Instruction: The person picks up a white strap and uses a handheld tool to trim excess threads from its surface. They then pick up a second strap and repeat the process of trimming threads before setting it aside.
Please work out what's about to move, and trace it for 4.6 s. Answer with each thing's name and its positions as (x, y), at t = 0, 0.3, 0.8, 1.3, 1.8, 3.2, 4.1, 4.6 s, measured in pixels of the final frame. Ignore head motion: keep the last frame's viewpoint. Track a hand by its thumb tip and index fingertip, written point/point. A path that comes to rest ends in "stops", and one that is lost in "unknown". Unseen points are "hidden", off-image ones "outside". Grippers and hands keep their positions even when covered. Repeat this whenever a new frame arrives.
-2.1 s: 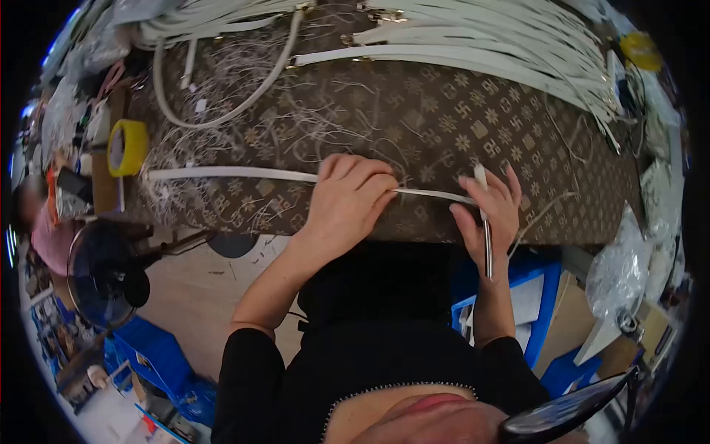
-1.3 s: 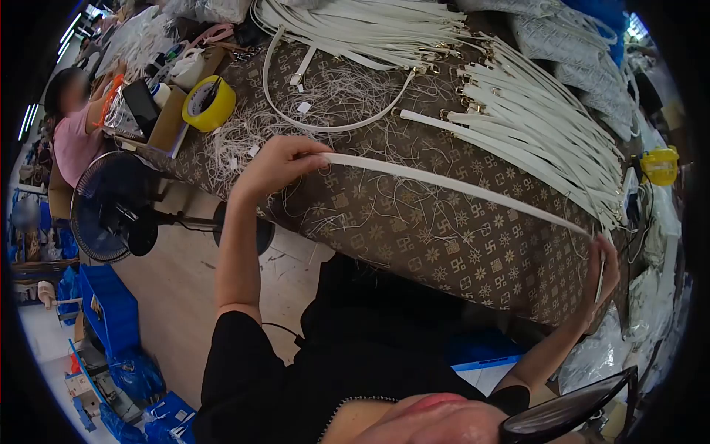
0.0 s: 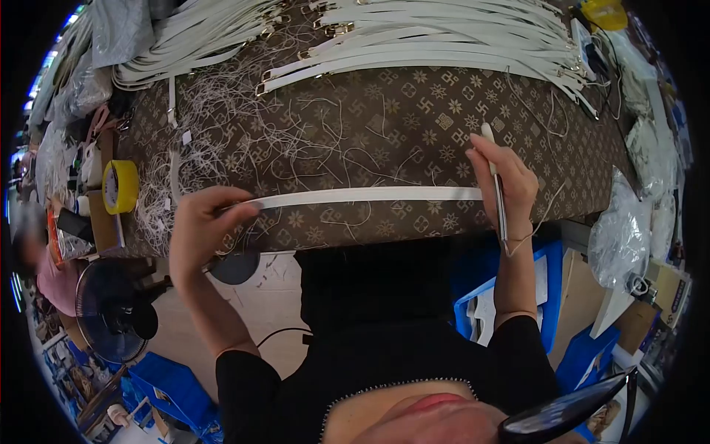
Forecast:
white strap with gold buckle: (327, 195) (332, 193) (330, 192) (328, 194) (316, 198) (310, 203) stops
metal thread trimming tool with cream grip: (497, 186) (475, 173) (482, 185) (485, 185) (452, 188) (447, 214) (443, 204) (443, 205)
left hand: (253, 210)/(248, 200) (203, 188)/(185, 194) (396, 172)/(406, 148) (400, 178)/(397, 174) (374, 189)/(383, 174) (371, 200)/(372, 193) (374, 197)/(374, 185) (372, 184)/(369, 177)
right hand: (470, 152)/(473, 137) (453, 145)/(454, 130) (474, 165)/(458, 143) (482, 167)/(461, 146) (441, 170)/(423, 149) (415, 206)/(420, 183) (408, 198)/(411, 189) (411, 193)/(411, 188)

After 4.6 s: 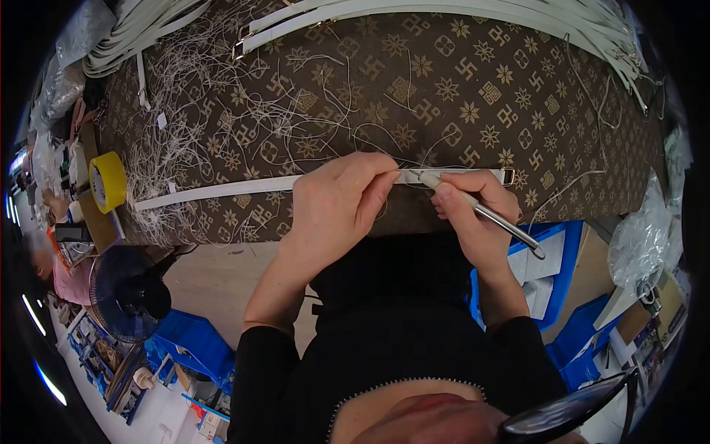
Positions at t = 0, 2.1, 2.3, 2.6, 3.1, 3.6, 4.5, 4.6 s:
white strap with gold buckle: (316, 181) (302, 183) (301, 184) (307, 182) (303, 184) (298, 192) (288, 191) (287, 192)
metal thread trimming tool with cream grip: (479, 209) (472, 209) (474, 209) (477, 208) (486, 207) (470, 221) (447, 219) (446, 218)
left hand: (391, 176)/(388, 168) (390, 170)/(387, 165) (391, 172)/(386, 167) (346, 150)/(341, 140) (396, 192)/(404, 172) (372, 175)/(370, 169) (368, 178)/(363, 172) (368, 178)/(363, 172)

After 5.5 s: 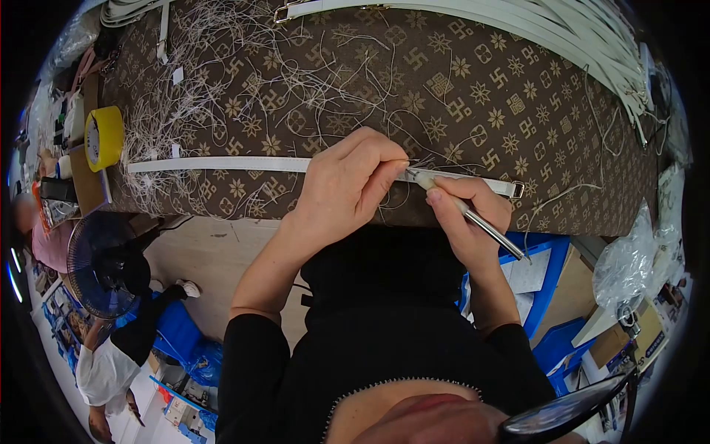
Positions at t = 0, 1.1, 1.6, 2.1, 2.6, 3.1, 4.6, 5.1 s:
white strap with gold buckle: (311, 165) (319, 167) (271, 157) (322, 167) (340, 166) (345, 167) (334, 165) (329, 164)
metal thread trimming tool with cream grip: (467, 212) (528, 204) (543, 199) (531, 212) (533, 205) (524, 221) (482, 229) (479, 225)
left hand: (402, 162)/(398, 157) (358, 177)/(358, 154) (363, 175)/(357, 164) (356, 179)/(359, 174) (444, 180)/(451, 162) (414, 169)/(418, 164) (418, 168)/(429, 158) (415, 168)/(427, 158)
right hand: (428, 195)/(437, 183) (522, 186)/(507, 174) (538, 177)/(526, 161) (528, 181)/(527, 159) (521, 177)/(519, 156) (512, 205)/(506, 173) (450, 203)/(460, 193) (444, 202)/(458, 190)

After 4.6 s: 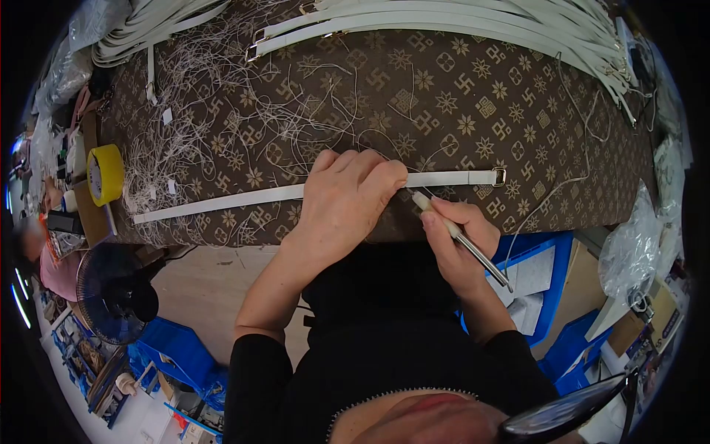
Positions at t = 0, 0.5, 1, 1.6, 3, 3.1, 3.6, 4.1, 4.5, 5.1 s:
white strap with gold buckle: (308, 191) (305, 191) (305, 191) (304, 190) (313, 186) (317, 186) (314, 187) (324, 185) (329, 185) (321, 186)
metal thread trimming tool with cream grip: (460, 238) (457, 233) (456, 234) (455, 233) (489, 195) (490, 193) (489, 190) stops
left hand: (390, 185)/(397, 175) (388, 186)/(395, 174) (390, 186)/(395, 174) (389, 186)/(394, 173) (369, 182)/(369, 175) (373, 181)/(370, 179) (362, 177)/(364, 172) (361, 190)/(366, 181) (364, 179)/(372, 179) (379, 195)/(377, 179)
right hand: (426, 215)/(434, 204) (420, 215)/(432, 201) (418, 215)/(430, 201) (417, 215)/(430, 202) (453, 174)/(460, 159) (453, 171)/(460, 156) (453, 169)/(461, 152) (456, 167)/(461, 152) stops

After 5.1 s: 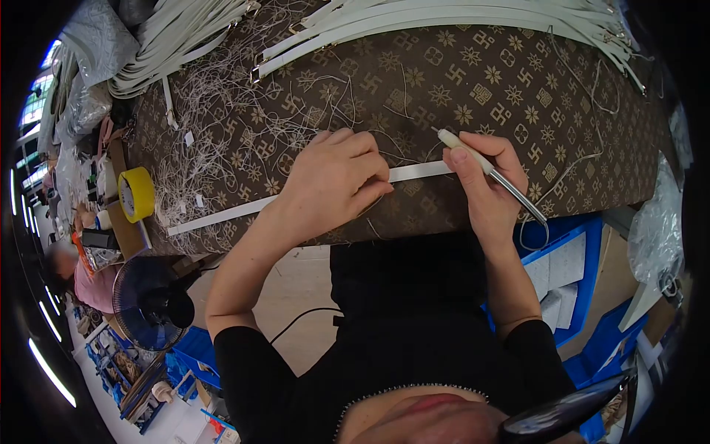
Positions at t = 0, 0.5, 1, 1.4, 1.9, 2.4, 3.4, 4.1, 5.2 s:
white strap with gold buckle: (327, 189) (328, 195) (322, 200) (326, 203) (320, 186) (318, 191) (309, 194) (301, 198) (298, 199)
metal thread trimming tool with cream grip: (491, 172) (492, 172) (491, 169) (490, 169) (496, 177) (466, 177) (452, 212) (437, 216) (435, 217)
left hand: (384, 192)/(379, 177) (354, 192)/(353, 193) (391, 209)/(382, 204) (382, 203)/(377, 197) (362, 184)/(360, 178) (361, 180)/(365, 168) (357, 186)/(365, 175) (362, 185)/(365, 176) unknown
right hand: (455, 153)/(459, 137) (455, 152)/(458, 137) (455, 149)/(458, 134) (450, 147)/(457, 134) (464, 159)/(465, 143) (425, 166)/(426, 147) (412, 197)/(417, 185) (396, 201)/(403, 191) (395, 201)/(401, 193)

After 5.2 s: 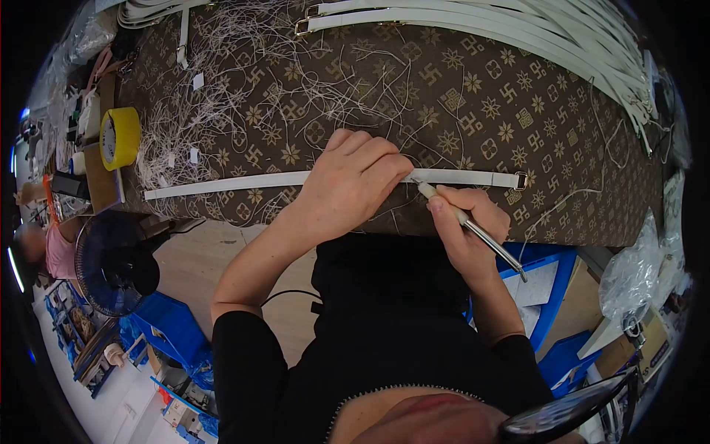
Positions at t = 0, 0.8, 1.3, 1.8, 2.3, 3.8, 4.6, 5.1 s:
metal thread trimming tool with cream grip: (469, 224) (472, 221) (476, 223) (481, 224) (503, 216) (497, 187) stops

